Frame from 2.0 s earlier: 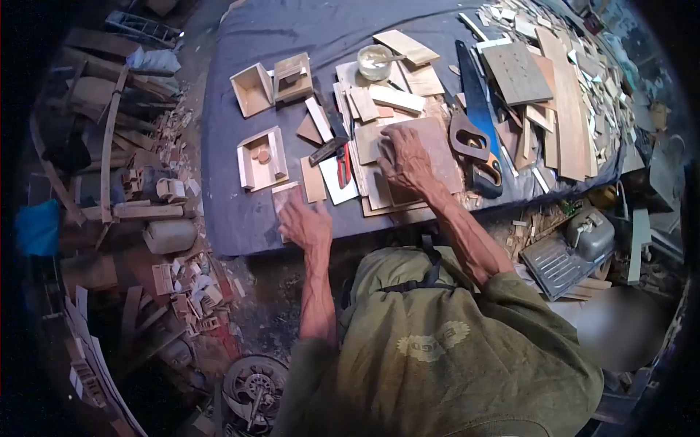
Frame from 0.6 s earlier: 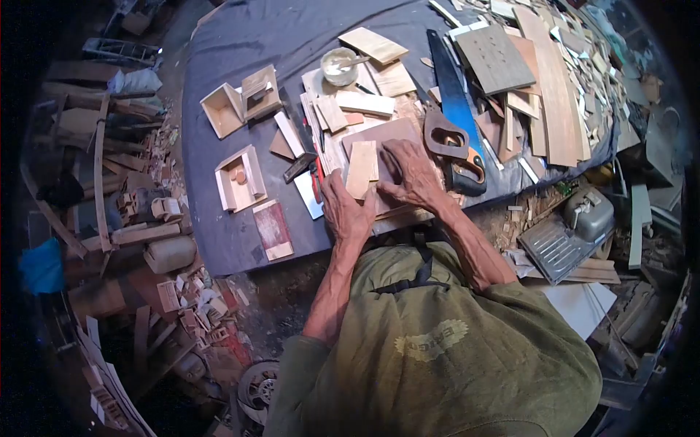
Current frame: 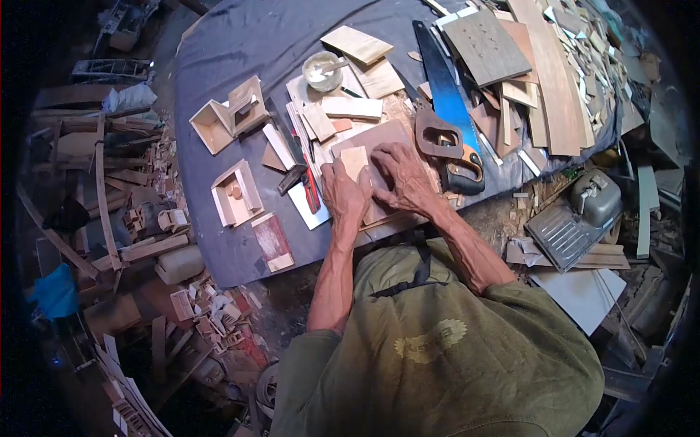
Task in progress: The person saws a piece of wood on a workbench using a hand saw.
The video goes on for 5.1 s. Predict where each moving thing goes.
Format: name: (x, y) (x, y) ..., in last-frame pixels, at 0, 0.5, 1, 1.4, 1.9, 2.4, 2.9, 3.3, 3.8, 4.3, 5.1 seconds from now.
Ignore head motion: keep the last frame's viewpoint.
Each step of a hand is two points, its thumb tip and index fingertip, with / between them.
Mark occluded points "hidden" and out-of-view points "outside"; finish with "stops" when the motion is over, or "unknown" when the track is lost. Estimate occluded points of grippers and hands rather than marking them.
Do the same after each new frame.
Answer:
long pale wood slat: (355, 173) (356, 168) (357, 169) (358, 171) (356, 161) (355, 167) (364, 170) (371, 172) (377, 172) (379, 174) (374, 181)
short pale wood board: hidden hidden hidden (372, 162) (360, 152) (359, 158) (365, 162) (371, 164) (378, 164) (380, 166) (373, 168)
left hand: (365, 169)/(341, 160) (366, 166)/(341, 159) (362, 162)/(342, 156) (362, 155)/(350, 149) (358, 147)/(350, 137) (360, 157)/(351, 145) (369, 160)/(362, 149) (377, 163)/(370, 152) (382, 164)/(374, 152) (380, 162)/(377, 153) (375, 166)/(374, 154)
right hand: (378, 187)/(375, 149) (376, 182)/(375, 126) (375, 182)/(377, 126) (383, 184)/(375, 133) (378, 195)/(383, 149) (376, 201)/(380, 156) (379, 208)/(387, 158) (386, 211)/(393, 162) (392, 212)/(399, 161) (393, 209)/(407, 159) (392, 214)/(396, 169)

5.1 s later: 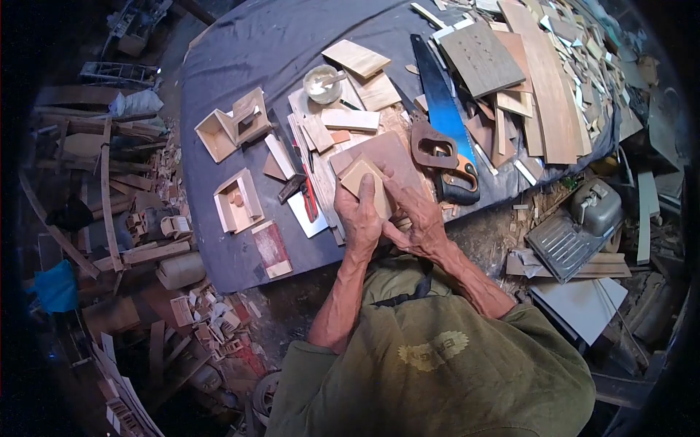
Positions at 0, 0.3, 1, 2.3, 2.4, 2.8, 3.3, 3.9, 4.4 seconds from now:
long pale wood slat: (367, 189) (367, 187) (380, 180) (365, 192) (365, 193) (368, 195) stops
short pale wood board: (366, 177) (367, 177) (383, 173) hidden hidden hidden hidden hidden hidden
left hand: (368, 175)/(368, 163) (370, 173)/(366, 160) (362, 169)/(367, 157) (315, 173)/(355, 157) (314, 174)/(357, 159) (314, 172)/(361, 162) (317, 171)/(362, 165) (324, 169)/(368, 162) (382, 194)/(375, 162)
right hand: (385, 222)/(388, 177) (385, 223)/(387, 182) (400, 210)/(385, 185) (387, 228)/(387, 187) (389, 229)/(388, 188) (393, 231)/(392, 190) (394, 232)/(390, 191) (396, 229)/(393, 191) (400, 232)/(398, 194)

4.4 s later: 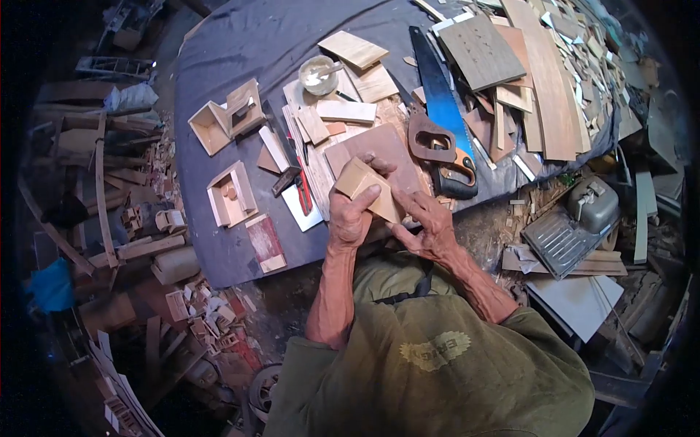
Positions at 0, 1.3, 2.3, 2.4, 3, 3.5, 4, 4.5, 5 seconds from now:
long pale wood slat: (370, 190) (386, 176) (396, 161) (396, 159) (377, 155) (376, 160) (376, 162) (385, 158) (396, 155)
short pale wood board: hidden (353, 171) (362, 158) stops
small wood piece with one orange-brown face: (314, 125) (314, 125) (310, 113) (309, 115) (349, 130) (357, 138) (361, 144) (378, 150) (387, 156)
left hand: (378, 187)/(371, 154) (348, 153)/(354, 144) (322, 131)/(291, 117) (322, 130)/(297, 118) (347, 138)/(354, 123) (375, 152)/(365, 132) (379, 157)/(370, 138) (393, 158)/(383, 139) (377, 157)/(366, 138)
right hand: (397, 227)/(395, 188) (390, 202)/(402, 175) (399, 187)/(412, 161) (399, 185)/(409, 157) (386, 185)/(392, 152) (387, 193)/(394, 159) (386, 194)/(392, 160) (392, 186)/(395, 154) (408, 173)/(405, 158)

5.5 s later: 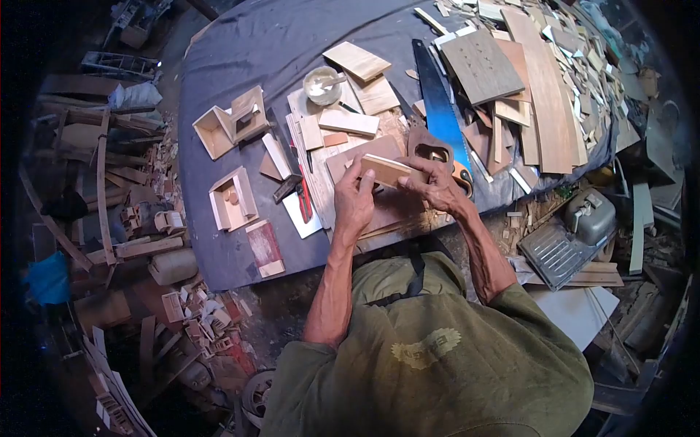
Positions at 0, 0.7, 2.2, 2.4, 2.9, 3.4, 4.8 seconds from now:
long pale wood slat: (390, 168) (388, 173) (373, 180) (373, 181) (369, 187) (364, 187) (369, 151)
small wood piece with one orange-brown face: (382, 172) (381, 173) (368, 180) (367, 181) (362, 185) (352, 185) (307, 127)
left hand: (370, 172)/(361, 154) (370, 172)/(364, 159) (363, 183)/(349, 162) (362, 184)/(348, 164) (354, 185)/(341, 167) (341, 186)/(328, 174) (308, 154)/(301, 142)
right hand: (400, 181)/(396, 167) (397, 193)/(400, 161) (390, 202)/(391, 172) (391, 203)/(390, 173) (383, 208)/(385, 180) (374, 203)/(373, 182) (376, 162)/(377, 148)

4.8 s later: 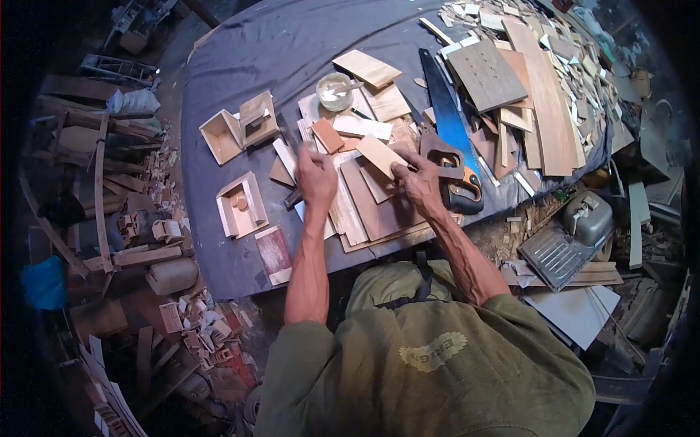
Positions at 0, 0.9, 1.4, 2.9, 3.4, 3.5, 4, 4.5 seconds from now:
long pale wood slat: (383, 156) (329, 141) (336, 146) stops
short pale wood board: (378, 184) (388, 181) (405, 180) (422, 179) stops
hand saw with brown wooden handle: (441, 156) (441, 156) (440, 154) (461, 234) (459, 236) (465, 236) (459, 236) (455, 242)
left hand: (324, 158)/(317, 146) (362, 139)/(319, 119) (393, 184)/(384, 156) (423, 197)/(416, 170) (425, 197)/(417, 163) stops
right hand: (394, 166)/(393, 153) (384, 200)/(403, 173) (443, 180)/(447, 159) (463, 247)/(473, 231) (462, 251)/(470, 231) (466, 249)/(475, 229) (460, 250)/(471, 228) (456, 258)/(467, 232)

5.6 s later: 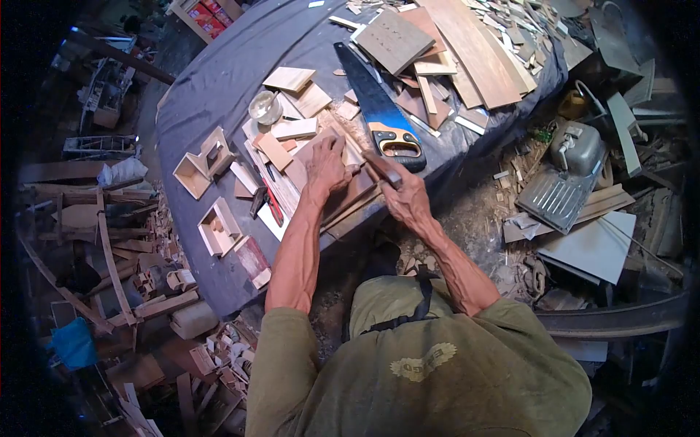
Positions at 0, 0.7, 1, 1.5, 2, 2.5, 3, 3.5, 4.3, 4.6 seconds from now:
hand saw with brown wooden handle: (383, 169) (393, 186) (387, 183) (395, 194) (393, 190) (394, 188) (390, 190) (382, 179) (376, 167) (380, 173)
right hand: (380, 185)/(383, 162) (393, 201)/(394, 177) (387, 200)/(387, 176) (394, 210)/(396, 178) (394, 205)/(391, 176) (394, 201)/(395, 175) (390, 202)/(391, 175) (378, 193)/(382, 167) (377, 183)/(374, 158) (382, 192)/(380, 164)

